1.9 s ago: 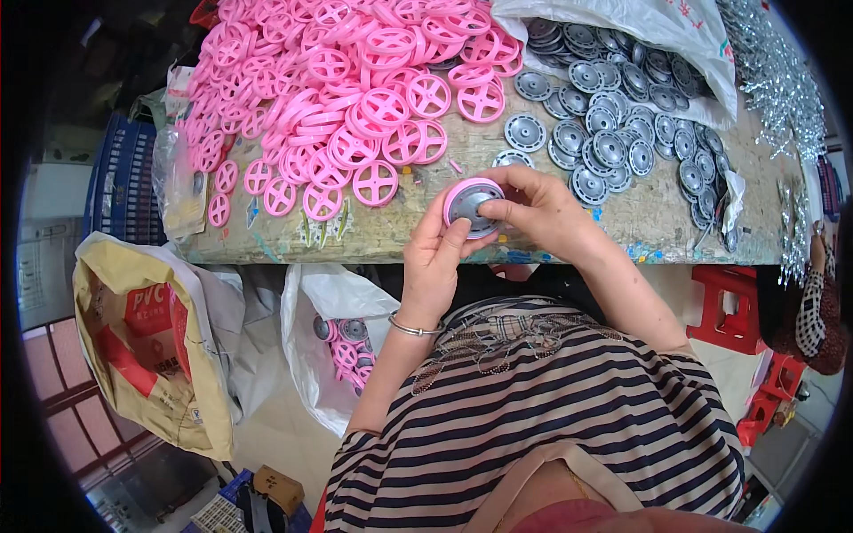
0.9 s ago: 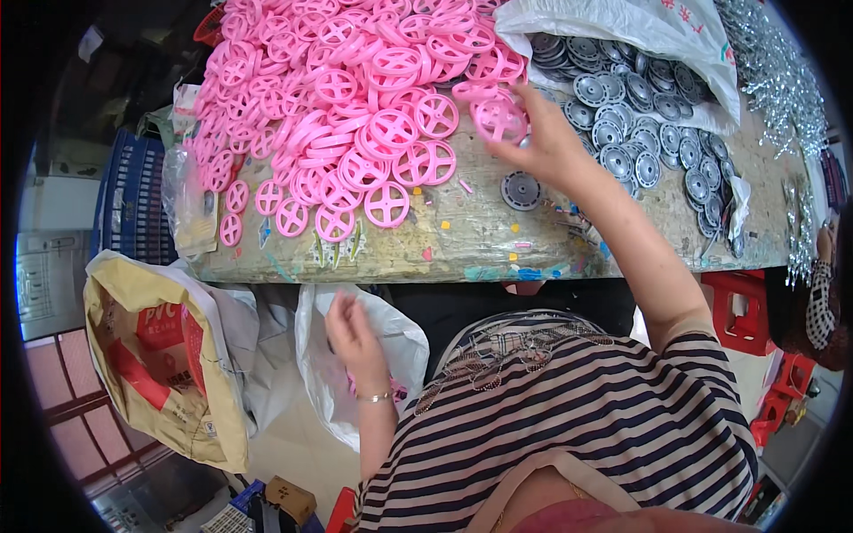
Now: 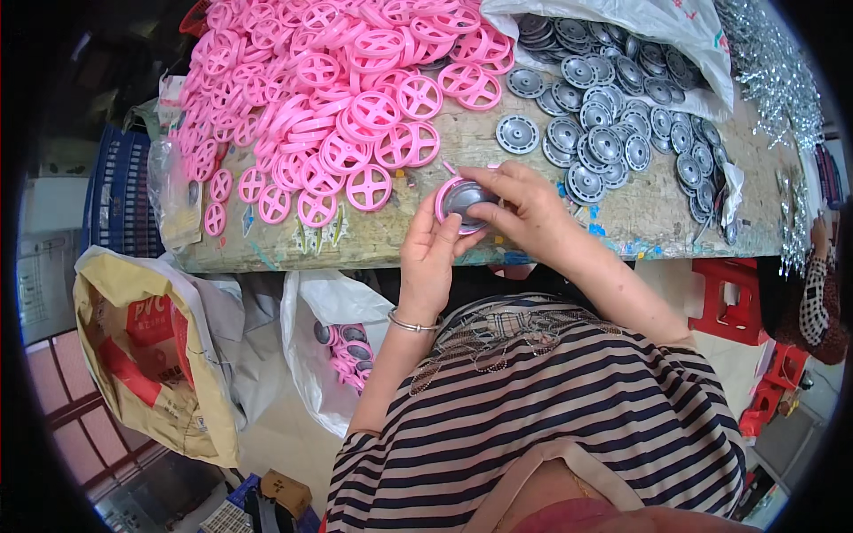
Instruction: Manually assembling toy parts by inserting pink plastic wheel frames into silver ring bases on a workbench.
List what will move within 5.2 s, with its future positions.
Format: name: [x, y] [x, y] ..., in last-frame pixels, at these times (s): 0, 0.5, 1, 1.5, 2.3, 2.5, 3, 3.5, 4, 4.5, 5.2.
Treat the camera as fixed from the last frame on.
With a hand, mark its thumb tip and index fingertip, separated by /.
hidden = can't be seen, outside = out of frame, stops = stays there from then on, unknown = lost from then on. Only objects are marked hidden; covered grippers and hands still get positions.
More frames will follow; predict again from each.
pink plastic wheel frame: [465, 204] [445, 234] hidden hidden hidden hidden hidden hidden hidden hidden hidden
silver hub disc: [468, 205] [444, 238] hidden hidden hidden hidden hidden hidden hidden hidden hidden
pink plastic wheel frame: hidden hidden hidden hidden hidden hidden hidden [538, 60] [490, 202] [493, 208] [489, 222]
silver hub disc: hidden hidden hidden hidden hidden hidden hidden [561, 108] [561, 108] [559, 101] [495, 219]
left hand: [451, 212]/[452, 184] [435, 240]/[437, 212] [326, 338]/[317, 328] [347, 327]/[342, 318] [356, 311]/[353, 300] [367, 302]/[359, 284] [415, 232]/[374, 194] [441, 197]/[417, 161] [483, 210]/[483, 194] [487, 223]/[489, 207] [498, 243]/[462, 184]
right hand: [481, 213]/[467, 173] [457, 223]/[454, 212] [458, 74]/[440, 48] [437, 60]/[428, 34] [403, 23]/outside [404, 40]/[407, 14] [460, 99]/[445, 66] [529, 47]/[521, 35] [524, 171]/[514, 145] [567, 104]/[573, 87] [521, 232]/[494, 204]

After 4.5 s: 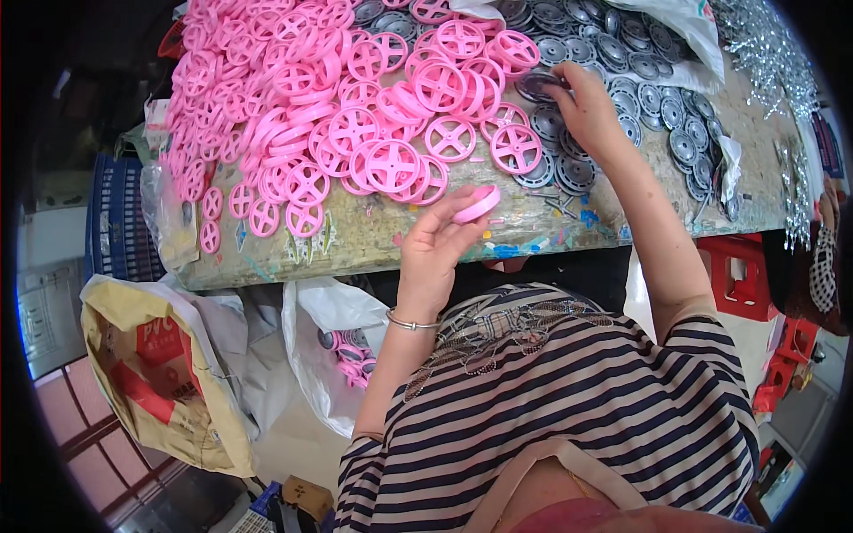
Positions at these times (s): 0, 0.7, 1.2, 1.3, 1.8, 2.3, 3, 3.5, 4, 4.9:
pink plastic wheel frame: [476, 204] [474, 218] [482, 215] [480, 218] [477, 224] [330, 336] hidden hidden hidden hidden
silver hub disc: [538, 87] [479, 215] [483, 217] [481, 219] [476, 230] [333, 336] hidden hidden hidden hidden
pink plastic wheel frame: [516, 149] [516, 149] [516, 149] [516, 149] [516, 149] [513, 139] [449, 231] [470, 207] [466, 230] hidden
silver hub disc: [534, 168] [534, 168] [534, 168] [534, 168] [534, 168] [535, 165] [535, 161] [476, 208] [466, 236] hidden
left hand: [471, 219]/[472, 203] [485, 239]/[444, 181] [476, 236]/[452, 181] [472, 234]/[452, 183] [464, 232]/[460, 211] [319, 335]/[306, 326] [431, 228]/[443, 217] [460, 217]/[457, 189] [452, 238]/[457, 214] [453, 230]/[445, 195]
right hand: [546, 89]/[552, 71] [508, 225]/[477, 199] [499, 209]/[488, 171] [493, 217]/[482, 200] [485, 225]/[478, 214] [526, 148]/[516, 118] [536, 181]/[542, 132] [489, 201]/[480, 180] [476, 231]/[473, 219] [485, 219]/[481, 162]

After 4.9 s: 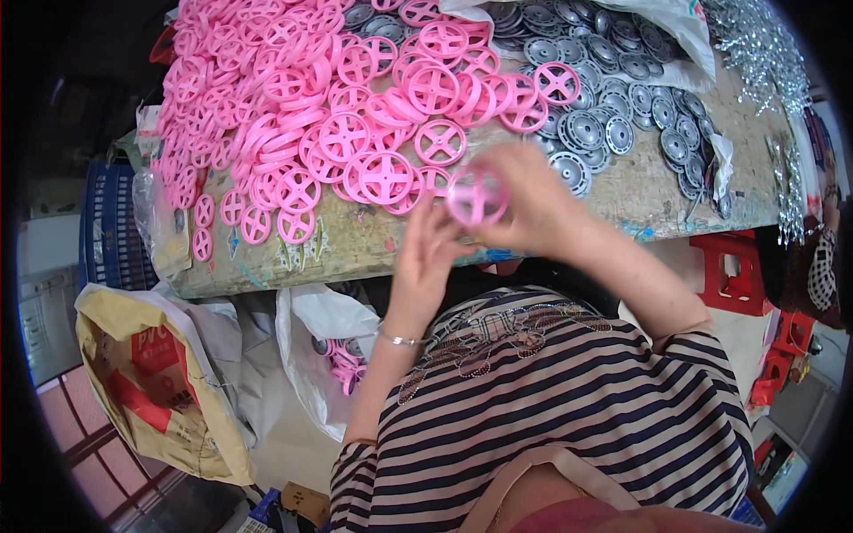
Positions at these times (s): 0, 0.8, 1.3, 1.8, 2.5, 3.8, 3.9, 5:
pink plastic wheel frame: [477, 196] [441, 217] [456, 197] [336, 300] hidden hidden hidden hidden
silver hub disc: hidden [572, 62] [460, 197] [337, 302] hidden hidden hidden hidden
pink plastic wheel frame: [556, 84] [556, 84] [556, 84] [535, 100] [553, 84] [455, 225] [451, 230] hidden
left hand: [446, 233]/[438, 198] [430, 224]/[432, 199] [444, 207]/[439, 176] [319, 306]/[313, 288] [385, 259]/[377, 237] [464, 219]/[464, 184] [466, 220]/[466, 186] [357, 282]/[357, 266]
right hand: [478, 222]/[474, 165] [587, 68]/[584, 59] [465, 197]/[454, 166] [522, 120]/[531, 93] [573, 84]/[566, 86] [491, 213]/[484, 200] [492, 213]/[486, 201] [492, 105]/[483, 80]

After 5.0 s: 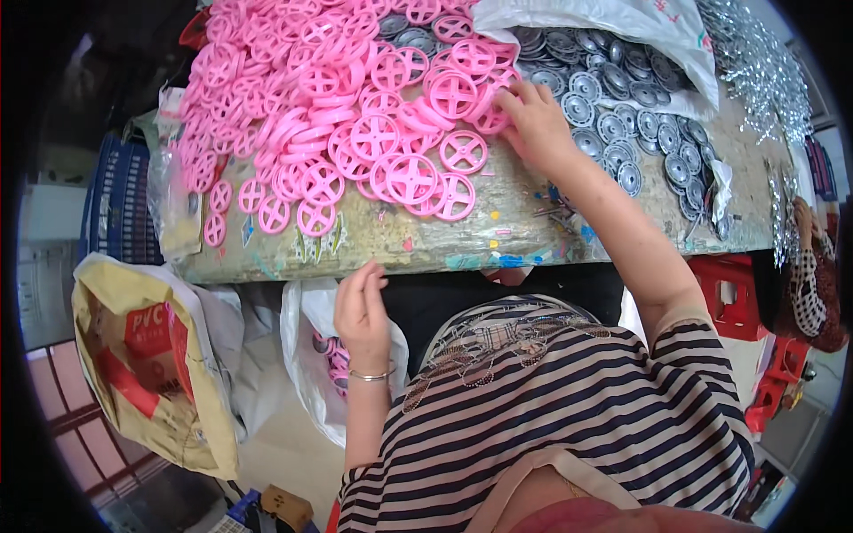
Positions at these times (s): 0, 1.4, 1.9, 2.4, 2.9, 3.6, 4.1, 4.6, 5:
pink plastic wheel frame: [494, 111] [460, 212] [463, 218] [483, 225] [338, 321] hidden hidden hidden hidden
silver hub disc: hidden [499, 183] [485, 205] [485, 229] [340, 323] hidden hidden hidden hidden
pink plastic wheel frame: [462, 152] [462, 152] [462, 152] [462, 152] [461, 150] [470, 235] [472, 232] [469, 213] [475, 213]
left hand: [370, 279]/[371, 263] [443, 213]/[445, 190] [473, 233]/[463, 198] [469, 230]/[471, 200] [323, 326]/[325, 310] [466, 234]/[465, 217] [458, 236]/[466, 219] [436, 215]/[456, 205] [451, 222]/[458, 200]
right hand: [509, 121]/[502, 97] [516, 180]/[501, 152] [498, 203]/[483, 178] [494, 225]/[485, 211] [476, 176]/[471, 155] [532, 148]/[531, 143] [576, 107]/[584, 104] [487, 249]/[476, 216] [481, 222]/[476, 177]

